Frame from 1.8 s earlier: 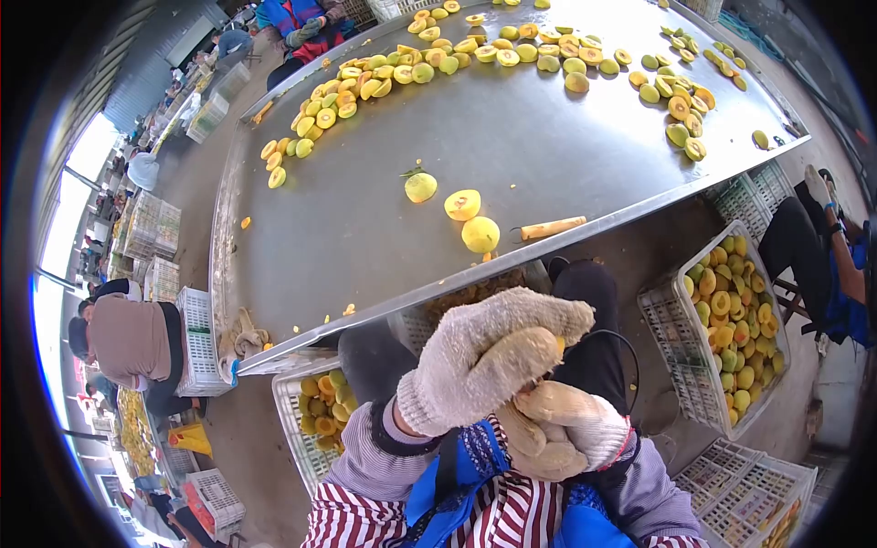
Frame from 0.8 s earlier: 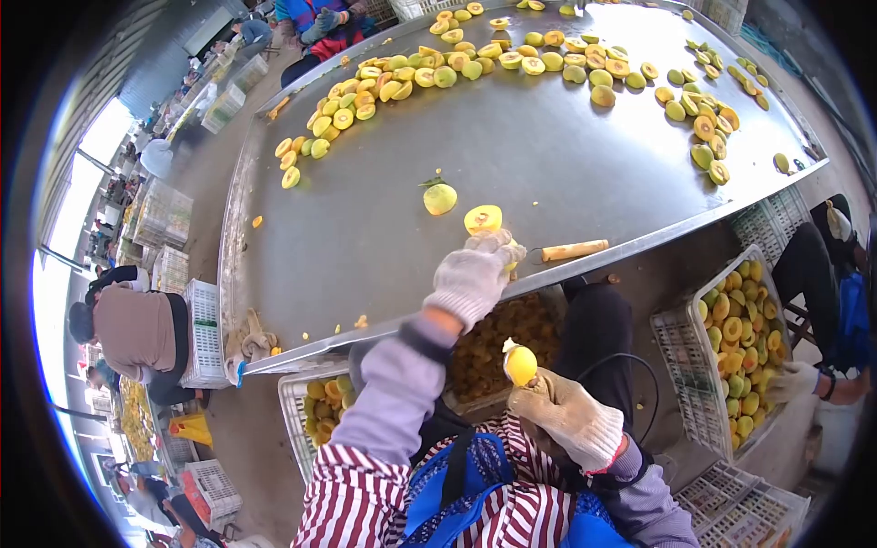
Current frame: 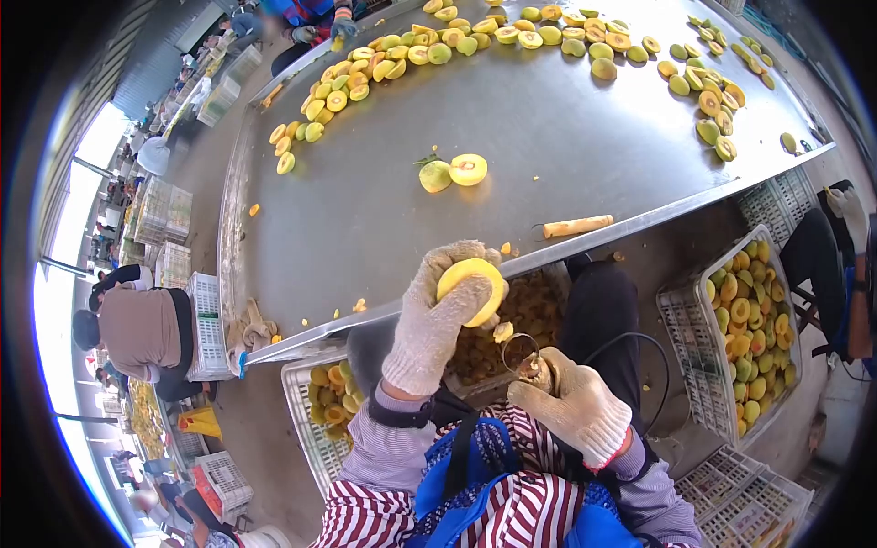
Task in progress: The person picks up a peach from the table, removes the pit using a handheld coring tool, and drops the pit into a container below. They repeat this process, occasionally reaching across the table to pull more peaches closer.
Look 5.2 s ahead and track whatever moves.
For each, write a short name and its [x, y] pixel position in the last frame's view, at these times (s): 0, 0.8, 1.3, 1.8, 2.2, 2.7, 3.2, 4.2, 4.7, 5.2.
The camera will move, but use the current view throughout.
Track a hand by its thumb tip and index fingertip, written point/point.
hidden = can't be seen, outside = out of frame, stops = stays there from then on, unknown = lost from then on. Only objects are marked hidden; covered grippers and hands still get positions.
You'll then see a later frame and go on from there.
metal loop coring tool: [529, 364] [536, 389] [539, 385] [541, 400] [542, 414] [505, 385] [532, 356] hidden hidden [454, 421]
yellow peach half: [470, 290] [535, 362] [537, 367] [548, 380] [557, 391] hidden hidden hidden hidden hidden
yellow peach half: [469, 169] [469, 169] [469, 169] [469, 169] [469, 169] [469, 169] [468, 177] [439, 292] [413, 406] [407, 409]
peach pit with yellow flesh: hidden hidden [536, 377] [541, 395] [545, 407] [502, 375] [530, 345] hidden hidden hidden
left hand: [481, 277]/[482, 248] [500, 347]/[537, 299] [493, 362]/[536, 301] [587, 373]/[592, 340] [511, 318]/[583, 329] [358, 320]/[341, 292] [469, 193]/[464, 162] unknown
right hand: [511, 390]/[532, 380] [507, 418]/[511, 415] [508, 410]/[507, 397] [539, 422]/[551, 457] [548, 450]/[539, 469] [496, 413]/[515, 432] [519, 374]/[531, 402] unknown

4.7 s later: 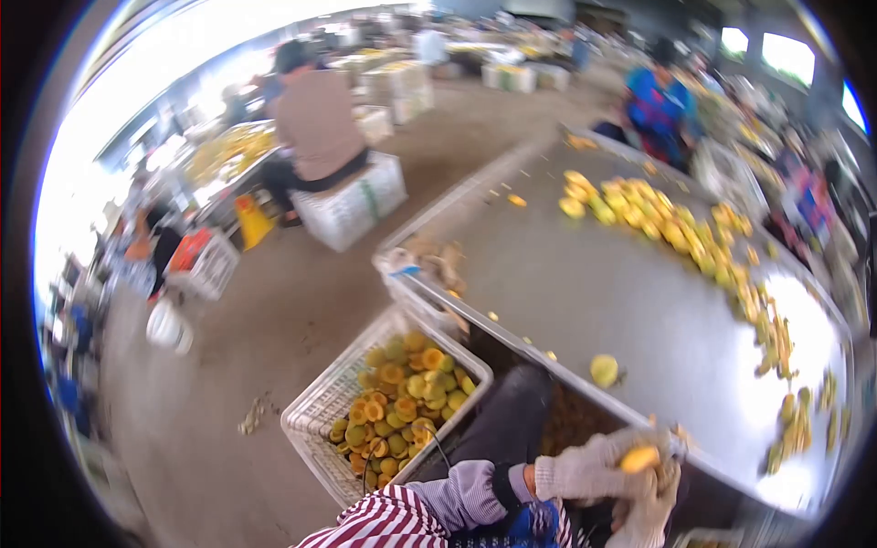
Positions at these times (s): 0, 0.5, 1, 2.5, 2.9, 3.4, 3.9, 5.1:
metal loop coring tool: hidden [627, 483] [624, 497] [647, 507] [652, 491] [632, 479] [636, 483] [666, 511]
yellow peach half: [640, 459] [634, 458] [648, 476] [679, 494] [662, 477] hidden hidden hidden
yellow-green peach half: [604, 370] [604, 370] [604, 370] [604, 370] [604, 370] [604, 370] [628, 377] hidden
peach pit with yellow flesh: hidden [638, 459] hidden [661, 498] [651, 486] [638, 473] hidden hidden
left hand: [641, 483]/[658, 444] [642, 427]/[656, 431] [663, 456]/[665, 457] [706, 465]/[696, 486] [688, 438]/[684, 462] [568, 366]/[561, 355] [646, 377]/[641, 367] [700, 486]/[696, 483]
right hand: [651, 463]/[649, 460] [609, 493]/[619, 489] [603, 501]/[609, 498] [648, 526]/[622, 509] [658, 515]/[639, 526] [620, 485]/[613, 494] [622, 489]/[613, 495] [658, 514]/[638, 528]

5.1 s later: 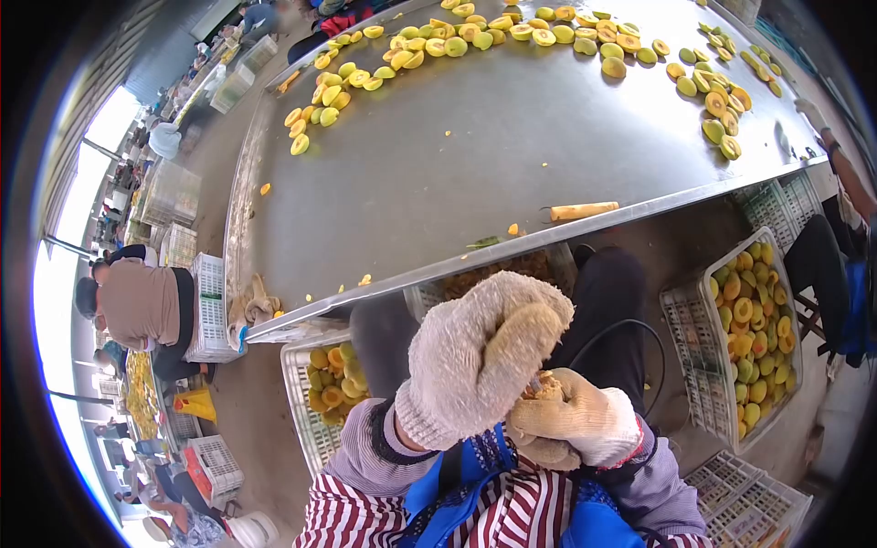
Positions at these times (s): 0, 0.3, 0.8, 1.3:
left hand: [547, 329]/[548, 320] [585, 352]/[574, 313] [584, 330]/[580, 320] [561, 400]/[578, 357]
right hand: [511, 412]/[516, 434] [537, 393]/[525, 410] [529, 418]/[539, 439] [543, 430]/[517, 441]

